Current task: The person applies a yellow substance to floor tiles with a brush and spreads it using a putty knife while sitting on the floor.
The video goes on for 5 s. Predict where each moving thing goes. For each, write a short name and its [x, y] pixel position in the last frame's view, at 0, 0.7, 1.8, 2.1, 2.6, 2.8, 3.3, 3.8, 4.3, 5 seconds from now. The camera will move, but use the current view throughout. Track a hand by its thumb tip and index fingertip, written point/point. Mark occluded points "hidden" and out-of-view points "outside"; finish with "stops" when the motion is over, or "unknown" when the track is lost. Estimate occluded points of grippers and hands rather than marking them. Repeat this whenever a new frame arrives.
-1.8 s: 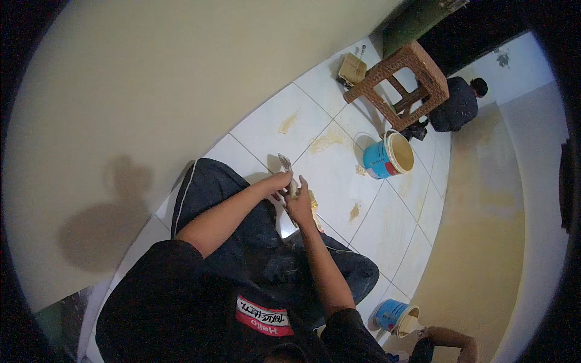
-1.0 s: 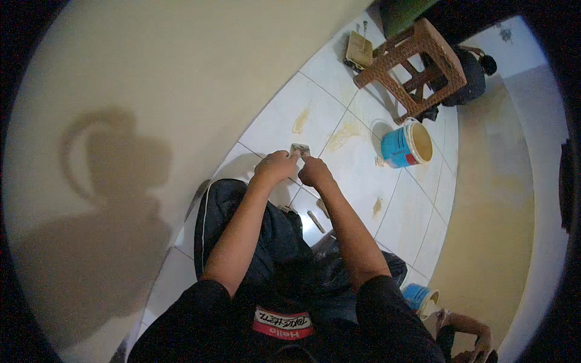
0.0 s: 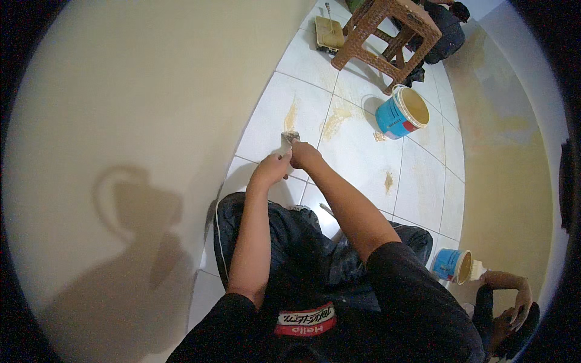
left hand: [289, 153]/[285, 168] [282, 152]/[281, 164] [277, 152]/[275, 166] [280, 153]/[276, 166] [278, 153]/[274, 167] [278, 152]/[274, 162] unknown

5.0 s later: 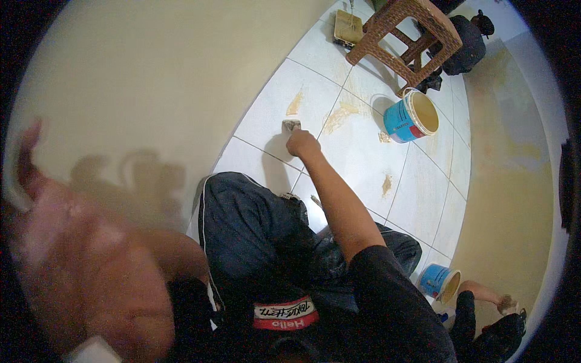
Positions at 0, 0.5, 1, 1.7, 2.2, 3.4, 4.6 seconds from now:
small metal putty knife: [292, 126] [292, 120] [289, 123] [287, 125] [298, 118] [300, 116] [293, 115]
left hand: [106, 201]/[85, 156] [253, 121]/[255, 123] [259, 119]/[263, 122] [260, 123]/[265, 128] [270, 124]/[272, 133] [287, 145]/[283, 148] [280, 150]/[282, 150]
right hand: [293, 137]/[297, 134] [287, 133]/[291, 136] [286, 137]/[292, 136] [285, 136]/[291, 133] [300, 134]/[303, 130] [306, 131]/[308, 126] [293, 131]/[297, 131]

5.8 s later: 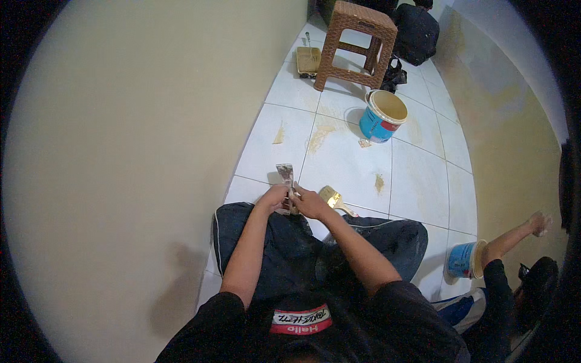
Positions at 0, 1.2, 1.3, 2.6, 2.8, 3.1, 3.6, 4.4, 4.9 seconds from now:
small metal putty knife: [287, 176] [270, 153] [270, 154] [268, 158] [268, 157] [264, 151] [263, 155] [265, 151] [270, 153]
left hand: [291, 187]/[296, 191] [269, 162]/[263, 154] [270, 162]/[264, 155] [267, 166]/[265, 161] [265, 164]/[261, 160] [260, 158]/[259, 149] [259, 161]/[258, 152] [262, 157]/[260, 151] [271, 160]/[265, 154]
right hand: [294, 195]/[298, 180] [304, 208]/[308, 208] [305, 208]/[309, 208] [309, 211]/[311, 209] [307, 212]/[312, 211] [308, 214]/[310, 214] [308, 214]/[311, 214] [302, 216]/[309, 214] [303, 214]/[308, 212]

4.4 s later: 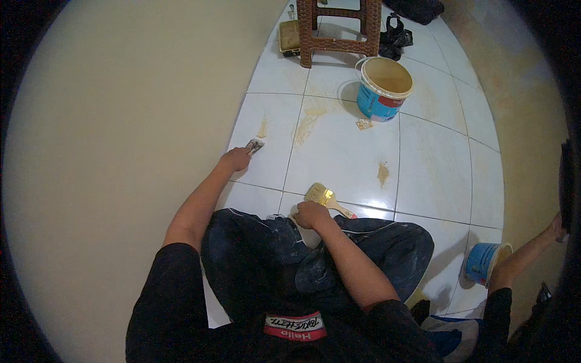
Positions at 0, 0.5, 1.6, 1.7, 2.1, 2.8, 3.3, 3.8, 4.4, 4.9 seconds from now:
small metal putty knife: [254, 146] [259, 148] [270, 144] [261, 144] [266, 138] [266, 141] [270, 137] [271, 137] [265, 139] [265, 140]
left hand: [250, 153]/[250, 146] [260, 155]/[255, 149] [260, 153]/[257, 153] [261, 152]/[257, 153] [269, 148]/[266, 150] [277, 145]/[272, 144] [280, 142]/[275, 143] [281, 140]/[273, 138] [271, 146]/[268, 146] [267, 149]/[264, 149]
right hand: [293, 217]/[302, 213] [293, 216]/[300, 212] [291, 217]/[294, 215] [290, 217]/[294, 215] [291, 216]/[297, 213] [292, 213]/[297, 207] [290, 213]/[295, 204] [296, 210]/[299, 200] [297, 210]/[302, 202] [300, 211]/[306, 204]

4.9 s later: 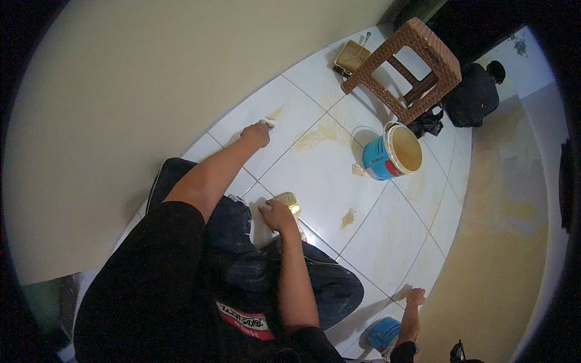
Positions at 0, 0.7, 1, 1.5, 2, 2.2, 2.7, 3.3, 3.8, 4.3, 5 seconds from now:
small metal putty knife: [266, 124] [255, 120] [255, 118] [253, 122] [255, 120] [254, 121] [254, 124] [254, 126] [264, 121] stops
left hand: [262, 134]/[259, 131] [249, 127]/[249, 124] [255, 123]/[253, 119] [245, 126]/[249, 117] [247, 123]/[249, 118] [248, 125]/[251, 119] [249, 128]/[250, 122] [250, 133]/[250, 124] [257, 128]/[256, 121] [257, 130]/[254, 126] [260, 132]/[257, 129]

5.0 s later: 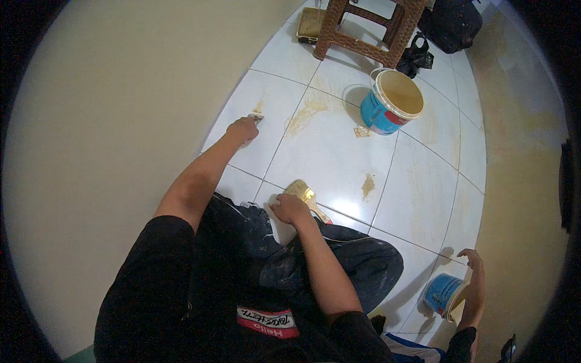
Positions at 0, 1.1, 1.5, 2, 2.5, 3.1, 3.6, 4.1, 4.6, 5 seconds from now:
left hand: [251, 130]/[248, 128] [251, 128]/[247, 128] [254, 127]/[251, 125] [250, 129]/[247, 128] [245, 128]/[243, 125] [248, 131]/[244, 129] [251, 128]/[247, 126] [250, 123]/[245, 122] [248, 120]/[239, 120] [249, 121]/[240, 120]

